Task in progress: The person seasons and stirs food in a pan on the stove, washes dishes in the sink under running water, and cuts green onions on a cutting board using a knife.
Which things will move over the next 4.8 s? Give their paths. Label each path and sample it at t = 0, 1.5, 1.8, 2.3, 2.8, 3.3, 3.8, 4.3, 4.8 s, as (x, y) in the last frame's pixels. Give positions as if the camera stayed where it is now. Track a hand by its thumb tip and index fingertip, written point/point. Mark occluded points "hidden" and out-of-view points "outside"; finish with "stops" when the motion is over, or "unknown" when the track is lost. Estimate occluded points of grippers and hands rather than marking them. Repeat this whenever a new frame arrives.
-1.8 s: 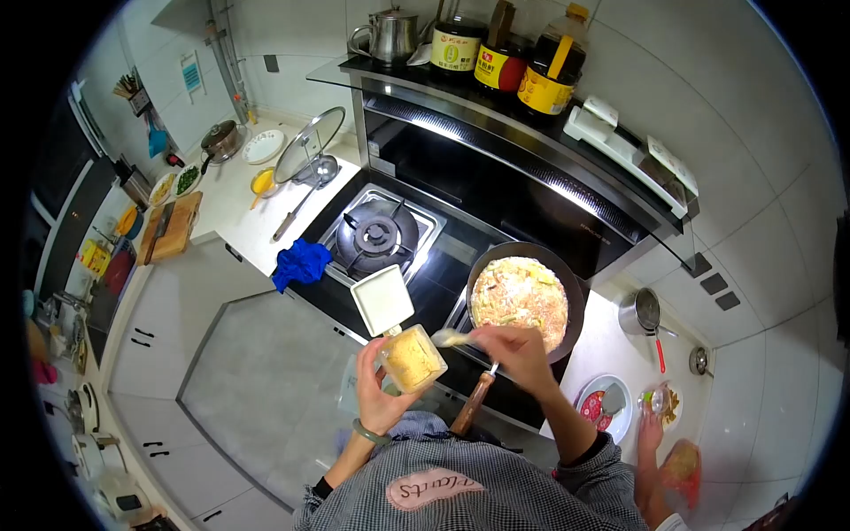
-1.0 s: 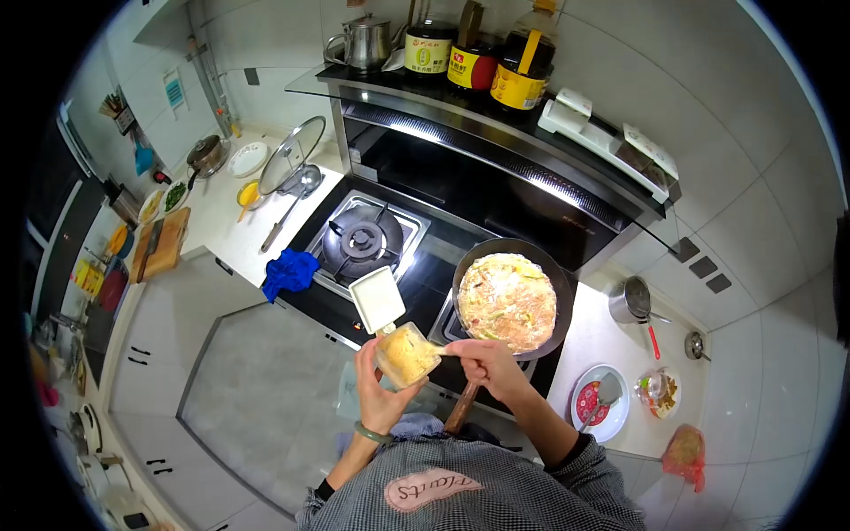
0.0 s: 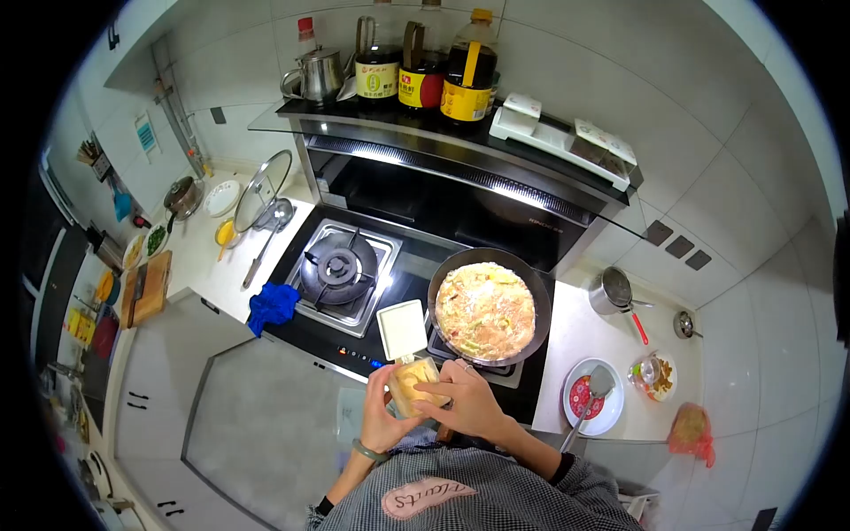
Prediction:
clear seasoning box with white lid and yellow powder: (414, 384) (556, 124) stops
metal spatula with red handle: (584, 412) (584, 412) (584, 412) (584, 412) (584, 412) (584, 412) (587, 415) (593, 383) (539, 324)
left hand: (430, 413)/(399, 367) (411, 398)/(401, 371) (442, 404)/(435, 380) (450, 415)/(445, 395) (448, 417)/(445, 400) (447, 423)/(430, 401) (456, 428)/(454, 427) (464, 431)/(459, 423) (464, 433)/(458, 422)
right hand: (427, 399)/(423, 381) (558, 132)/(559, 105) (609, 188)/(614, 159) (560, 162)/(559, 146) (569, 132)/(560, 112) (615, 215)/(621, 196) (574, 439)/(566, 450) (578, 435)/(575, 429) (552, 356)/(546, 344)

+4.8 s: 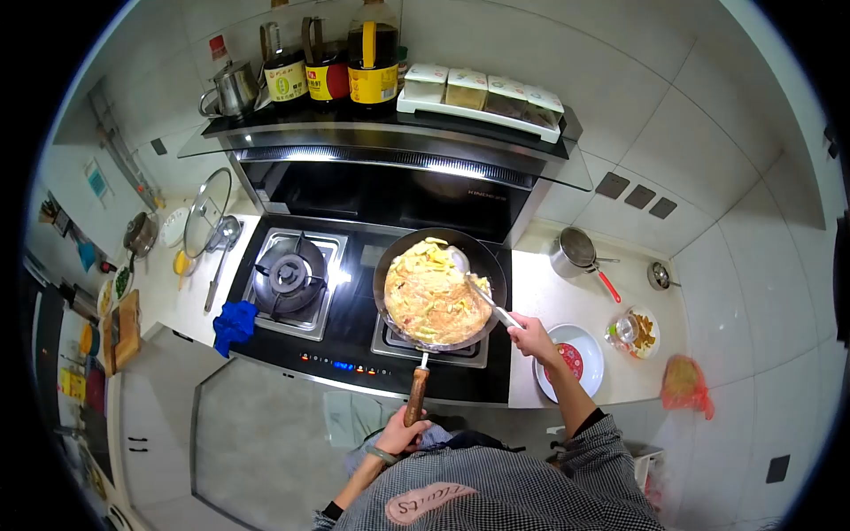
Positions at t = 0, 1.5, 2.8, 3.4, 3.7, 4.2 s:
metal spatula with red handle: (489, 300) (519, 289) (512, 291) (451, 309) (508, 328) (506, 310)
right hand: (510, 331)/(502, 319) (548, 346)/(546, 317) (541, 325)/(535, 306) (499, 337)/(484, 323) (570, 344)/(549, 333) (542, 343)/(538, 324)

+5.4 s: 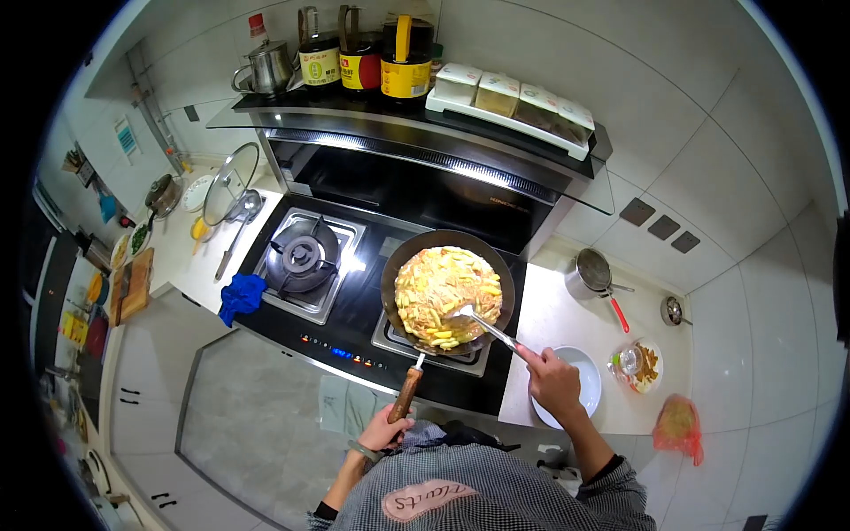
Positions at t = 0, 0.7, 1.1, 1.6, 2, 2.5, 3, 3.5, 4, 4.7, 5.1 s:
metal spatula with red handle: (494, 331) (520, 312) (475, 278) (488, 334) (508, 347) (472, 335) (463, 353) (463, 353) (463, 353) (463, 353) (482, 342)
orange bowl with white inside: (639, 365) (639, 365) (639, 365) (639, 365) (639, 365) (639, 365) (639, 365) (639, 368) (681, 364) (450, 302) (389, 259)
left hand: (413, 423)/(412, 413) (412, 423)/(410, 414) (413, 423)/(411, 413) (412, 425)/(410, 413) (417, 416)/(403, 389) (411, 416)/(405, 399) (414, 416)/(405, 394) (408, 405)/(393, 379) (413, 364)/(403, 338) (406, 288)/(422, 289) (351, 258)/(358, 248)
right hand: (537, 370)/(526, 351) (555, 349)/(552, 329) (503, 297)/(502, 285) (543, 357)/(524, 347) (538, 382)/(534, 362) (477, 392)/(484, 365) (619, 396)/(618, 390) (634, 389)/(630, 391) (674, 395)/(673, 391) (483, 373)/(496, 365) (486, 394)/(499, 378)

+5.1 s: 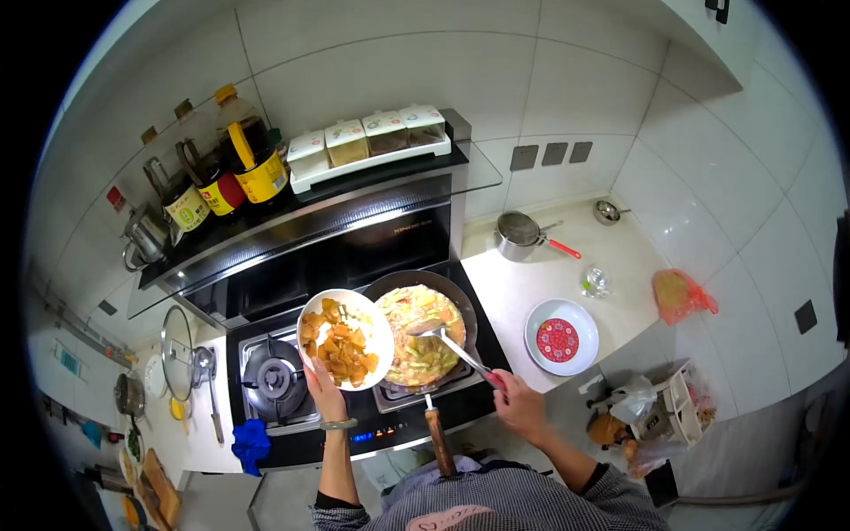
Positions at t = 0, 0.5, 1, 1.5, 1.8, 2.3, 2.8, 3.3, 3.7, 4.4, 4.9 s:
metal spatula with red handle: (465, 354) (412, 338) (411, 337) (439, 342) (427, 318) (430, 326) (433, 335) (431, 350) (436, 351) (443, 344) (459, 339)
orange bowl with white inside: (345, 340) (364, 339) (366, 331) (352, 321) (362, 321) (362, 320) (356, 317) (353, 317) (355, 318) (357, 322) (339, 333)
left hand: (315, 360)/(315, 347) (332, 350)/(336, 340) (334, 344)/(336, 336) (326, 331)/(323, 326) (343, 329)/(331, 324) (341, 331)/(329, 325) (339, 329)/(324, 323) (337, 328)/(322, 323) (339, 329)/(324, 323) (346, 331)/(328, 324) (315, 348)/(308, 346)
right hand: (498, 392)/(498, 372) (456, 374)/(451, 353) (464, 373)/(457, 352) (496, 361)/(484, 346) (478, 353)/(471, 334) (482, 363)/(476, 343) (485, 368)/(477, 351) (486, 383)/(480, 364) (490, 383)/(483, 364) (493, 374)/(485, 358) (503, 376)/(496, 358)

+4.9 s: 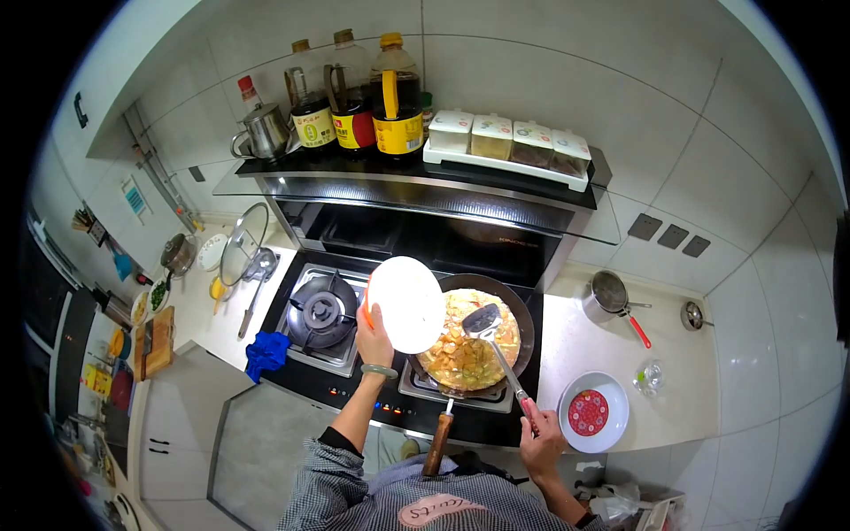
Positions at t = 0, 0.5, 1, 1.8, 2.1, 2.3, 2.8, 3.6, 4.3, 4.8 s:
metal spatula with red handle: (507, 368) (500, 375) (493, 373) (496, 391) (510, 363) (530, 342) (484, 368) (498, 357) (476, 385) (392, 446)
orange bowl with white inside: (404, 305) (404, 326) (355, 358) (315, 390) (314, 391) (313, 392) (318, 388) (319, 389) (307, 417) (252, 461)
left hand: (375, 307)/(370, 302) (360, 340)/(387, 335) (315, 379)/(341, 369) (281, 416)/(303, 400) (277, 416)/(299, 401) (277, 417)/(299, 402) (281, 414)/(302, 399) (283, 414)/(304, 400) (275, 446)/(295, 430) (220, 472)/(237, 461)
right hand: (525, 421)/(530, 402) (513, 424)/(520, 402) (516, 416)/(519, 395) (528, 426)/(527, 404) (539, 399)/(543, 381) (553, 375)/(554, 362) (522, 400)/(517, 387) (524, 399)/(526, 381) (498, 428)/(507, 406) (305, 434)/(306, 431)

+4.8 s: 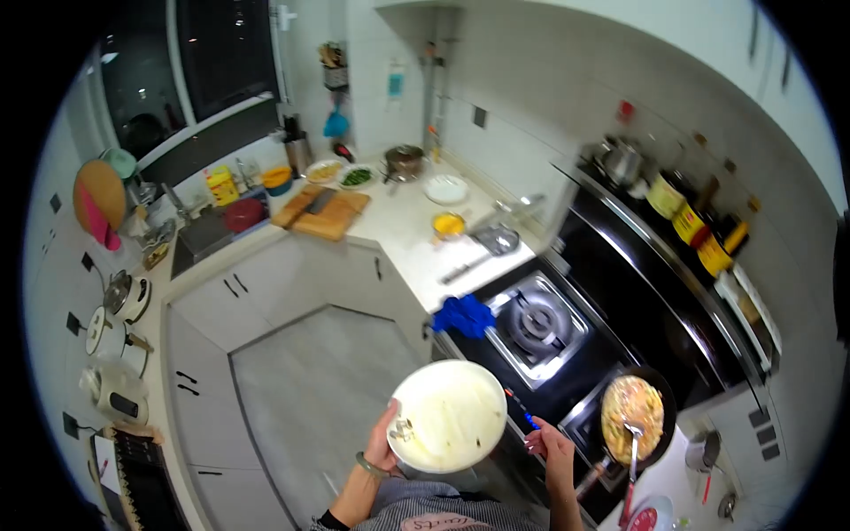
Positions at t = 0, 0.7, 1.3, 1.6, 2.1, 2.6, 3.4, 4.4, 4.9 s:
orange bowl with white inside: (446, 416) (244, 328) (196, 239) (195, 231) (197, 236) (199, 235) (202, 237) (196, 235) (195, 238)
gray dishcloth: hidden (167, 230) (167, 230) (167, 230) (167, 230) (167, 230) (169, 226) (203, 232) (209, 243)
left hand: (392, 402)/(417, 402) (223, 306)/(240, 313) (170, 265)/(182, 267) (176, 236)/(178, 234) (193, 230)/(195, 227) (192, 219)/(194, 222) (170, 231)/(168, 228) (203, 238)/(206, 236) (207, 247)/(210, 243)
right hand: (546, 426)/(533, 421) (259, 282)/(255, 295) (209, 227)/(214, 225) (201, 231)/(205, 230) (201, 239)/(206, 238) (203, 237)/(209, 232) (206, 239)/(210, 239) (201, 235)/(205, 232) (200, 235)/(206, 233)

